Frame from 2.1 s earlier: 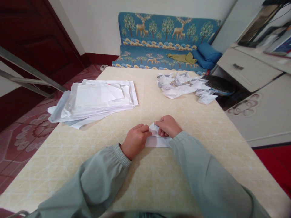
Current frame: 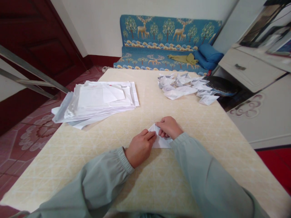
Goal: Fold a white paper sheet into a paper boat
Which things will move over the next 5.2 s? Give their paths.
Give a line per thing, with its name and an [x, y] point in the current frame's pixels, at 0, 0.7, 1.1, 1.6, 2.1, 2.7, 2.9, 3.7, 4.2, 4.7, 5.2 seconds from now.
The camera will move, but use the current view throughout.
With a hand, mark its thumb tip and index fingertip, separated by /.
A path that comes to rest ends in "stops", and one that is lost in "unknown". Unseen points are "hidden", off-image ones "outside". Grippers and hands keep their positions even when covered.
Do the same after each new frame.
folded white paper sheet: [158, 138] [158, 139] [158, 139] [158, 138] [155, 134] [150, 139] [150, 139] [149, 126] [152, 123] [156, 127] [156, 127]
left hand: [154, 141]/[157, 138] [154, 140]/[157, 139] [154, 140]/[156, 140] [155, 140]/[156, 139] [155, 140]/[157, 138] [158, 125]/[153, 126] [158, 124]/[154, 125] [149, 120]/[145, 114] [150, 132]/[153, 129] [154, 135]/[156, 128] [154, 134]/[154, 133]
right hand: [155, 124]/[159, 129] [156, 123]/[159, 128] [154, 123]/[157, 130] [157, 123]/[159, 128] [159, 136]/[154, 136] [158, 140]/[154, 138] [159, 140]/[153, 137] [156, 130]/[151, 126] [157, 129]/[151, 127] [155, 124]/[154, 122] [155, 115]/[155, 115]

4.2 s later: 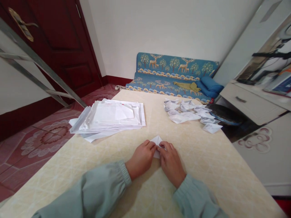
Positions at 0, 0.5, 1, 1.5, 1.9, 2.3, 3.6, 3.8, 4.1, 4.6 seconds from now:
folded white paper sheet: [157, 145] [160, 150] stops
left hand: [154, 154]/[158, 151] [158, 158]/[160, 151] [158, 157]/[157, 156] stops
right hand: [162, 152]/[155, 149] [159, 146]/[159, 144] [160, 136]/[160, 137] [159, 134]/[160, 135] [158, 136]/[158, 137] [157, 137]/[157, 138] [168, 152]/[169, 151] [173, 155]/[174, 154] [159, 138]/[160, 138] [162, 142]/[163, 142]

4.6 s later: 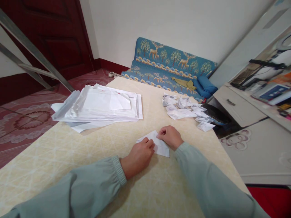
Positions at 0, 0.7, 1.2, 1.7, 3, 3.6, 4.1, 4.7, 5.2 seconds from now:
folded white paper sheet: [157, 144] [158, 144] [155, 142] [150, 143] [155, 143] stops
left hand: [154, 151]/[152, 152] [154, 151]/[152, 152] [153, 151]/[154, 151] [140, 140]/[136, 145] [150, 151]/[155, 148] [148, 141]/[148, 141] [147, 140]/[147, 137] [143, 137]/[144, 133] [143, 136]/[140, 136]
right hand: [158, 137]/[160, 137] [163, 129]/[163, 130] [158, 131]/[156, 132] [158, 141]/[152, 142] [160, 155]/[159, 150] [163, 143]/[163, 145] [164, 143]/[166, 146] [168, 144]/[168, 142] [166, 144]/[167, 141]

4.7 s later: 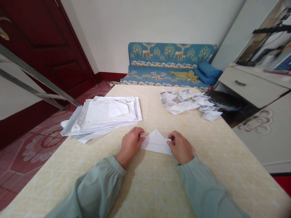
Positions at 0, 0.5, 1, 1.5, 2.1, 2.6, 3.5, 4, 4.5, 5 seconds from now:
folded white paper sheet: [156, 142] [156, 142] [156, 142] [156, 142] [156, 142] [157, 142] [156, 142] [156, 141] [150, 141] [157, 142]
left hand: [143, 138]/[144, 134] [143, 137]/[140, 137] [143, 136]/[142, 135] [141, 136]/[145, 138] [145, 143]/[146, 138] [143, 143]/[148, 138] [149, 137]/[151, 136] [155, 148]/[155, 147] [163, 169]/[163, 160] [158, 166]/[159, 161]
right hand: [170, 141]/[170, 139] [169, 141]/[169, 138] [167, 142]/[168, 141] [170, 140]/[168, 139] [169, 145]/[165, 142] [172, 146]/[165, 142] [157, 135]/[158, 127] [166, 140]/[165, 143] [146, 141]/[150, 126] [154, 117]/[160, 110]

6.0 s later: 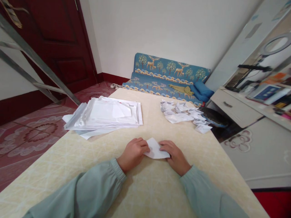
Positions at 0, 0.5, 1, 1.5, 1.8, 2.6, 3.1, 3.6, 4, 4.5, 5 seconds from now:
folded white paper sheet: [155, 150] [154, 148] [153, 146] [153, 146] [153, 147] [154, 148] [154, 148] [153, 148] [153, 148] [152, 147] [148, 144]
left hand: [145, 151]/[150, 152] [145, 153]/[150, 154] [143, 145]/[144, 144] [143, 142]/[143, 143] [144, 143]/[143, 144] [145, 146]/[143, 145] [145, 145]/[142, 144] [144, 146]/[139, 145] [144, 146]/[140, 142] [145, 145]/[142, 140] [148, 147]/[147, 134]
right hand: [167, 153]/[160, 151] [165, 158]/[160, 156] [164, 148]/[165, 151] [165, 147]/[166, 152] [164, 149]/[168, 154] [164, 155]/[170, 158] [165, 155]/[170, 158] [165, 155]/[170, 158] [162, 154]/[164, 151] [160, 151]/[162, 151] [158, 149]/[161, 150]

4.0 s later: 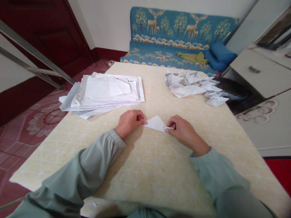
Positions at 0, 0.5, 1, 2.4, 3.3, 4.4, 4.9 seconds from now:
folded white paper sheet: [156, 124] [155, 123] [150, 120] [150, 127] [150, 130] [157, 122] [157, 120]
left hand: [147, 123]/[143, 120] [147, 122]/[144, 117] [150, 124]/[149, 111] [160, 133]/[153, 127] [159, 132]/[154, 130] [151, 124]/[152, 117] [156, 124]/[156, 122]
right hand: [167, 130]/[168, 127] [164, 127]/[167, 127] [162, 125]/[165, 126] [159, 131]/[158, 131] [155, 138]/[153, 138] [159, 126]/[161, 119] [163, 122]/[163, 123]

